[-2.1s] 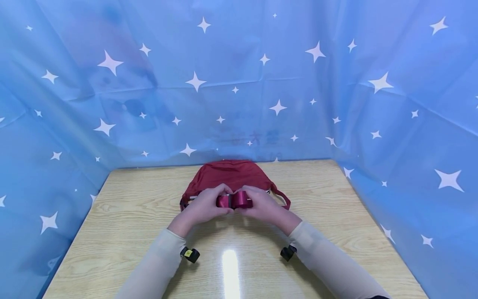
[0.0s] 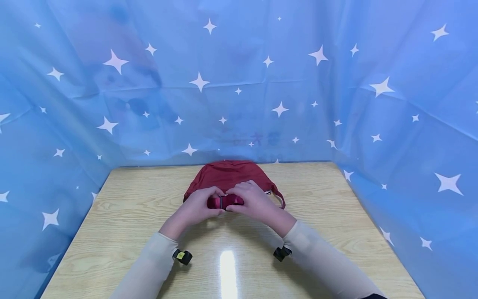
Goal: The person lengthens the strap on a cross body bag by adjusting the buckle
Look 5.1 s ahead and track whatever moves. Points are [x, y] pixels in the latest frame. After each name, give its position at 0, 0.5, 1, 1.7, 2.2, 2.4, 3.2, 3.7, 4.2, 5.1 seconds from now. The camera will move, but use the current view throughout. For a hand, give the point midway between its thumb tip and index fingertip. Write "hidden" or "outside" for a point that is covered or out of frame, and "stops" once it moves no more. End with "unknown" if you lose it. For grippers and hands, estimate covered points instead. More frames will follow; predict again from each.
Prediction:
right hand: [232, 202] [240, 198] [243, 201] [231, 201] [240, 203] [242, 204] [263, 203] [269, 200] [283, 204] [251, 205]

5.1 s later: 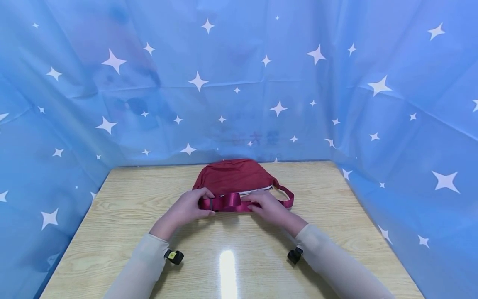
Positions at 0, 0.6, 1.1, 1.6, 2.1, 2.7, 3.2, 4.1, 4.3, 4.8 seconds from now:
right hand: [250, 204] [264, 201] [259, 201] [240, 205] [243, 205] [260, 203] [254, 203] [239, 206] [243, 207] [254, 206]

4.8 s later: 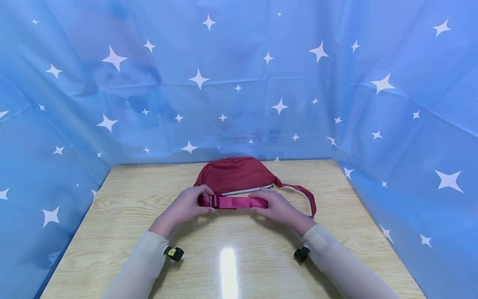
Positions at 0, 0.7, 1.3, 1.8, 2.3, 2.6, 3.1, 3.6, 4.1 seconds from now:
left hand: [219, 204] [220, 204] [219, 204] [223, 202] [216, 205] [213, 202] [198, 194] [184, 197] [181, 201]
right hand: [255, 204] [245, 204] [239, 201] [226, 203] [225, 203] [224, 201] [236, 193] [245, 199] [245, 207]

